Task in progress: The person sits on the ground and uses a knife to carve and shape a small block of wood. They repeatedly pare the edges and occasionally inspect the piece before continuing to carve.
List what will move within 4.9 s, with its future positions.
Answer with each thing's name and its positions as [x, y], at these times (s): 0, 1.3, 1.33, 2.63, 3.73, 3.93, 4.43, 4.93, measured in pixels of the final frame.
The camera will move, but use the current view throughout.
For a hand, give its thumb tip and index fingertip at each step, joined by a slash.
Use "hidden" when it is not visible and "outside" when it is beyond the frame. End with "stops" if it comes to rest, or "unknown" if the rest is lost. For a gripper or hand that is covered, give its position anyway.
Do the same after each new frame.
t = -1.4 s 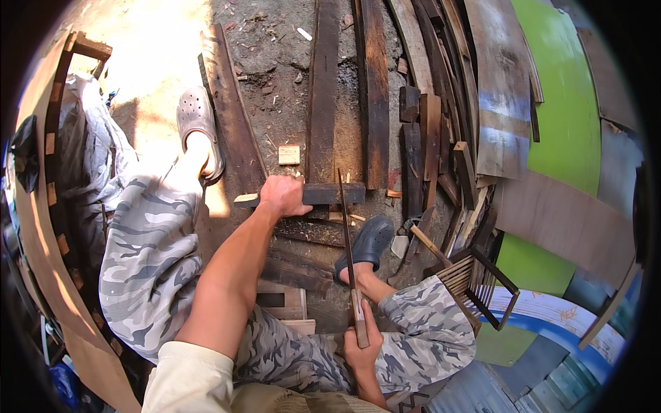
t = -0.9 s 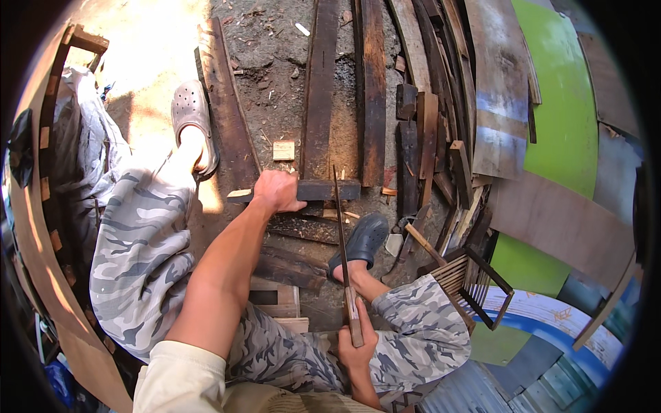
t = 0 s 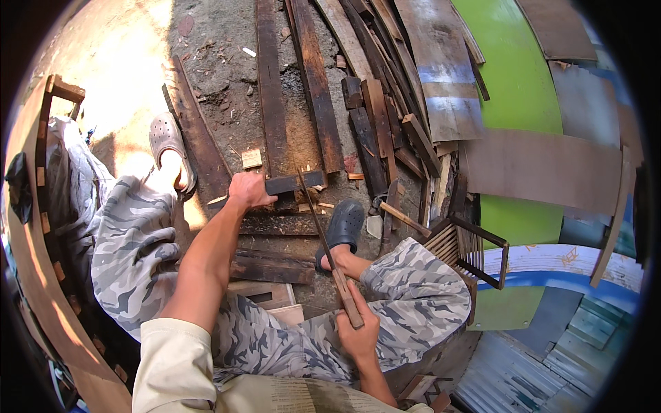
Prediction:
hand saw with wooden handle: [329, 253] [346, 272] [345, 271] [326, 265] [319, 224] [324, 242] [328, 246] [322, 247]
short dark wooden beam: [268, 187] [267, 184] [268, 185] [266, 184] [274, 189] [274, 190] [273, 187] [256, 177]
left hand: [276, 200]/[261, 176] [286, 193]/[265, 159] [283, 196]/[261, 166] [264, 197]/[257, 173] [274, 202]/[261, 180] [273, 205]/[261, 175] [273, 200]/[261, 177] [260, 200]/[246, 168]
right hand: [344, 313]/[351, 282] [357, 338]/[370, 310] [356, 338]/[368, 310] [334, 320]/[345, 293] [330, 270]/[336, 239] [334, 290]/[340, 256] [336, 292]/[345, 258] [321, 292]/[330, 261]

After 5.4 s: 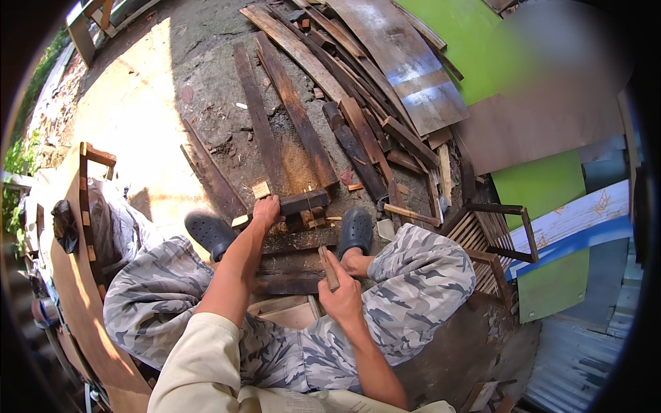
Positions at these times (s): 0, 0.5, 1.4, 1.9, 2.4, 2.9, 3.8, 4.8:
hand saw with wooden handle: [321, 244] [312, 240] [311, 246] [313, 244] [304, 222] [300, 213] [310, 222] [303, 219]
left hand: [284, 222]/[274, 203] [290, 223]/[279, 204] [272, 208]/[271, 203] [275, 216]/[272, 203] stops
right hand: [322, 281]/[329, 249] [321, 282]/[324, 249] [317, 286]/[321, 257] [324, 286]/[327, 256] [310, 258]/[317, 231] [305, 251]/[312, 223] [318, 257]/[323, 230] [312, 253]/[314, 222]

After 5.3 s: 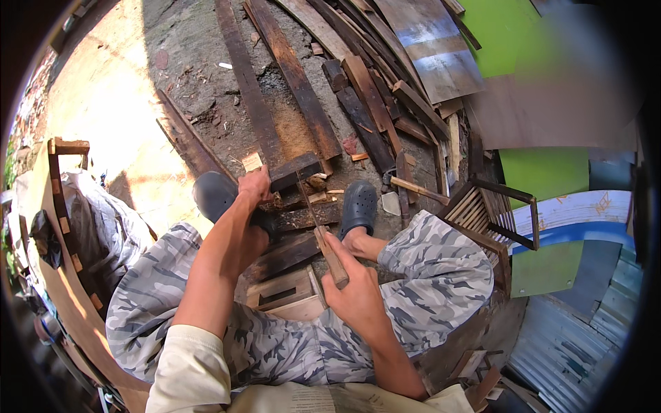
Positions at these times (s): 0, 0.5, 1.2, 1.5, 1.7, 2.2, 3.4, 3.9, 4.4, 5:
hand saw with wooden handle: [316, 225] [310, 194] [323, 235] [313, 212] [314, 204] [302, 181] [317, 212] [305, 183] [302, 180] [319, 229]
right hand: [323, 261]/[327, 223] [324, 237]/[326, 204] [341, 275]/[338, 239] [327, 252]/[328, 219] [328, 247]/[328, 213] [315, 229]/[319, 198] [333, 257]/[332, 225] [322, 236]/[324, 204] [320, 231]/[322, 200] [333, 270]/[333, 236]

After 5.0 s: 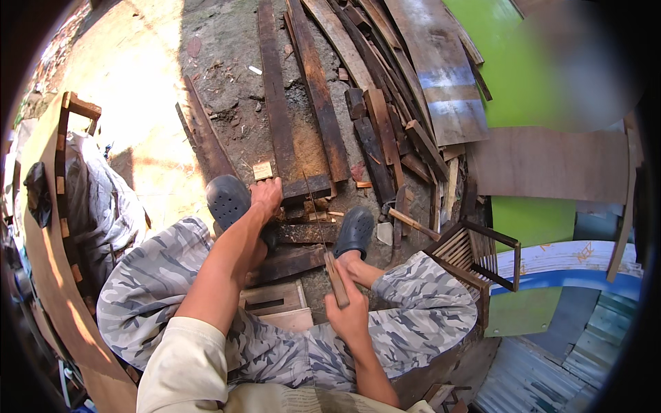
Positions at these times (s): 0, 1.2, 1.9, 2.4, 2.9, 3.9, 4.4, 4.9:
hand saw with wooden handle: [324, 246] [313, 216] [324, 234] [317, 208] [314, 200] [323, 242] [334, 263] [334, 259]
right hand: [331, 286]/[337, 254] [320, 261]/[330, 231] [329, 279]/[337, 247] [325, 255]/[332, 225] [320, 246]/[326, 218] [331, 282]/[337, 249] [340, 311]/[347, 277] [337, 306]/[344, 271]

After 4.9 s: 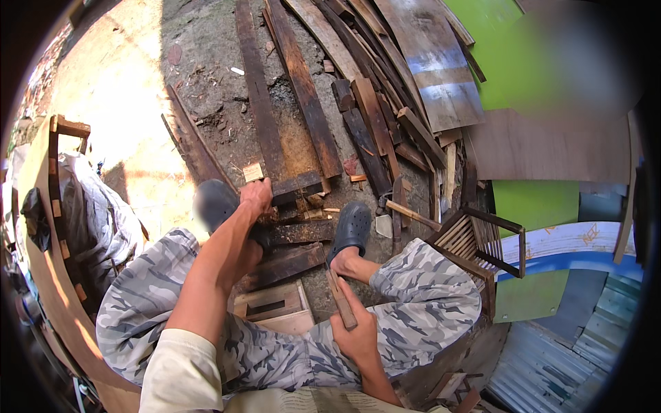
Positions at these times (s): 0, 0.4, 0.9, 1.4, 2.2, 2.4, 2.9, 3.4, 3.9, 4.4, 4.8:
hand saw with wooden handle: [327, 260] [326, 257] [317, 255] [309, 227] [313, 236] [312, 236] [321, 260] [327, 269] [327, 263] [320, 253] [326, 263]
right hand: [334, 308]/[339, 272] [336, 300]/[341, 261] [323, 299]/[331, 261] [312, 277]/[321, 242] [311, 281]/[323, 242] [313, 284]/[323, 249] [324, 304]/[330, 268] [327, 316]/[340, 277] [329, 307]/[339, 268] [325, 297]/[332, 260] [337, 312]/[340, 276]

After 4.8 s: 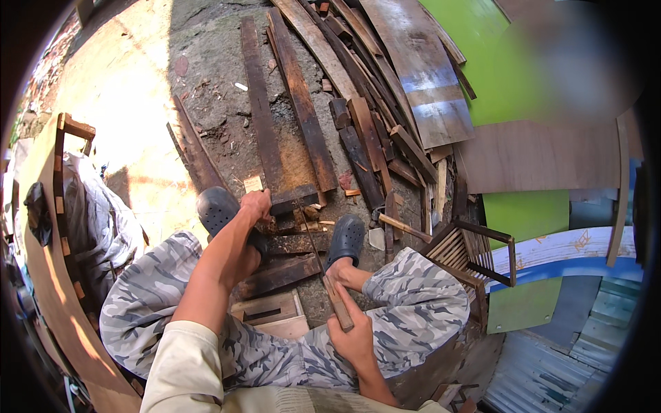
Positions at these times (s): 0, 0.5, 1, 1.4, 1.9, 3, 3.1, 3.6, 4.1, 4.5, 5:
hand saw with wooden handle: [322, 267] [307, 251] [305, 226] [306, 221] [304, 219] [321, 262] [307, 222] [342, 283] [360, 264] [377, 249] [346, 253]
short dark wooden beam: [272, 204] [276, 219] [271, 202] [274, 201] [270, 200] [268, 203] [272, 200] [270, 201] [273, 199] [266, 196] [266, 196]
left hand: [266, 217]/[264, 198] [271, 221]/[270, 212] [269, 213]/[265, 200] [268, 215]/[266, 198] [264, 219]/[262, 199] [263, 215]/[262, 199] [264, 215]/[262, 200] [264, 217]/[261, 199] [290, 209]/[276, 168] [317, 246]/[324, 227] [314, 241]/[317, 229]
right hand: [332, 315]/[335, 280] [314, 294]/[322, 263] [316, 273]/[323, 243] [316, 262]/[321, 232] [310, 263]/[315, 233] [330, 302]/[335, 267] [316, 263]/[322, 232] [352, 336]/[362, 298] [364, 307]/[376, 281] [373, 300]/[386, 277] [354, 298]/[366, 271]

